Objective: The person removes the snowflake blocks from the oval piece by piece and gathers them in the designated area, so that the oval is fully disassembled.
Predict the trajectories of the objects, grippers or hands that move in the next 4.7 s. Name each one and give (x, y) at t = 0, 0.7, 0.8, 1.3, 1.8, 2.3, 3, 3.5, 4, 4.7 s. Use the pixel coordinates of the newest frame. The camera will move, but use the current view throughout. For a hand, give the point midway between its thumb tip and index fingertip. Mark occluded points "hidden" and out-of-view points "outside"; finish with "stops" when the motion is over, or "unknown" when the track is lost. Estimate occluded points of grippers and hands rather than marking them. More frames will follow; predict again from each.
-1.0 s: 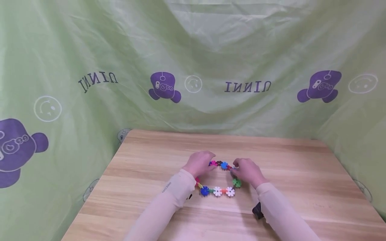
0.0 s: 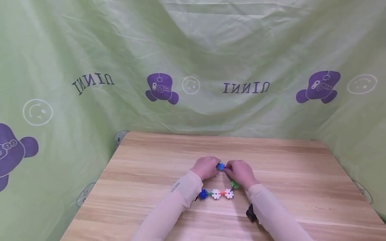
multicolored snowflake block ring: (204, 194) (202, 198) (201, 199) (200, 202) (202, 208) (206, 213) (206, 214) (204, 216) (203, 218) (199, 217)
red snowflake block: (226, 168) (224, 169) (223, 169) (223, 169) (224, 171) (225, 173) (223, 175) (221, 177) stops
light blue snowflake block: hidden hidden hidden (230, 172) (231, 173) (232, 174) (231, 176) (226, 181) stops
green snowflake block: (235, 185) (234, 186) (233, 187) (233, 188) (234, 189) (234, 191) (235, 191) (234, 193) (233, 194) (230, 195)
left hand: (219, 169) (221, 171) (222, 172) (220, 174) (214, 173) (204, 177) (204, 174) (215, 174) (222, 181) (220, 181)
right hand: (225, 171) (223, 172) (223, 172) (223, 173) (223, 174) (223, 176) (224, 178) (226, 178) (224, 178) (225, 182)

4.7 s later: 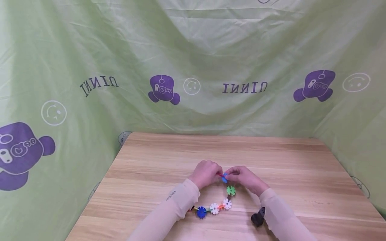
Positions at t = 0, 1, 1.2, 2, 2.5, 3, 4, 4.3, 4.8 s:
red snowflake block: (221, 175) (217, 174) (215, 170) (181, 153) (167, 149) (164, 151) stops
left hand: (221, 178) (220, 177) (216, 173) (180, 155) (165, 151) (161, 152) (214, 165) (222, 174) (224, 178)

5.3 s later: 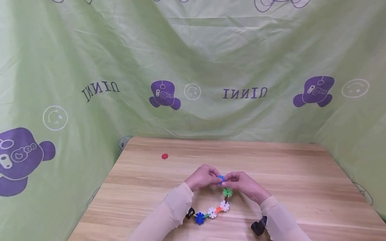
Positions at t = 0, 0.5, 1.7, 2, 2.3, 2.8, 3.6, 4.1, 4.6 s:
light blue snowflake block: (221, 179) (222, 179) (220, 178) (220, 177) (219, 177) (217, 176) (216, 175) (215, 174) (209, 169)
left hand: (222, 182) (223, 182) (221, 180) (221, 179) (220, 179) (219, 178) (217, 177) (216, 175) (208, 171)
right hand: (223, 184) (223, 185) (221, 184) (221, 184) (220, 183) (219, 183) (218, 182) (217, 180) (218, 183)

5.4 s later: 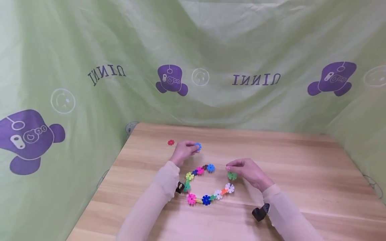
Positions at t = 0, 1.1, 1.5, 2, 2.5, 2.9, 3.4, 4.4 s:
light blue snowflake block: (198, 147) (188, 148) stops
left hand: (198, 146) (185, 145) (184, 146) (194, 148) (220, 165) (228, 175) stops
right hand: (227, 169) (226, 172) (225, 172) (225, 172) (226, 173) (226, 174) (227, 175) (229, 178)

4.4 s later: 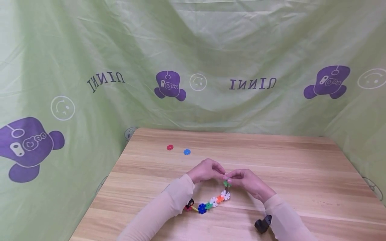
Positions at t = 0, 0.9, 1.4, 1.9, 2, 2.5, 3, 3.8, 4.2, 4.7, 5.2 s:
brown snowflake block: (226, 176) (227, 175) (226, 173) (223, 168) (222, 165) (209, 151) (188, 144) (183, 145) stops
left hand: (226, 178) (227, 177) (227, 175) (225, 169) (224, 168) (210, 153) (188, 145) (179, 146) (183, 146) (208, 158) (224, 179)

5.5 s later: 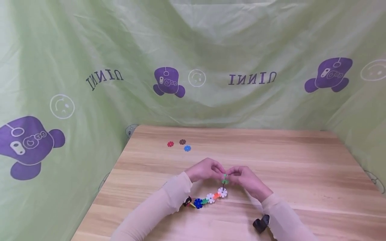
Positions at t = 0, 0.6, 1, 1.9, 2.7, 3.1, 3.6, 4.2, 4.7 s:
green snowflake block: (225, 179) (224, 179) (224, 176) (224, 176) (222, 171) (210, 157) (187, 146) (174, 148) (174, 148)
left hand: (225, 178) (225, 180) (224, 179) (223, 178) (221, 173) (211, 159) (186, 147) (172, 149) (171, 147)

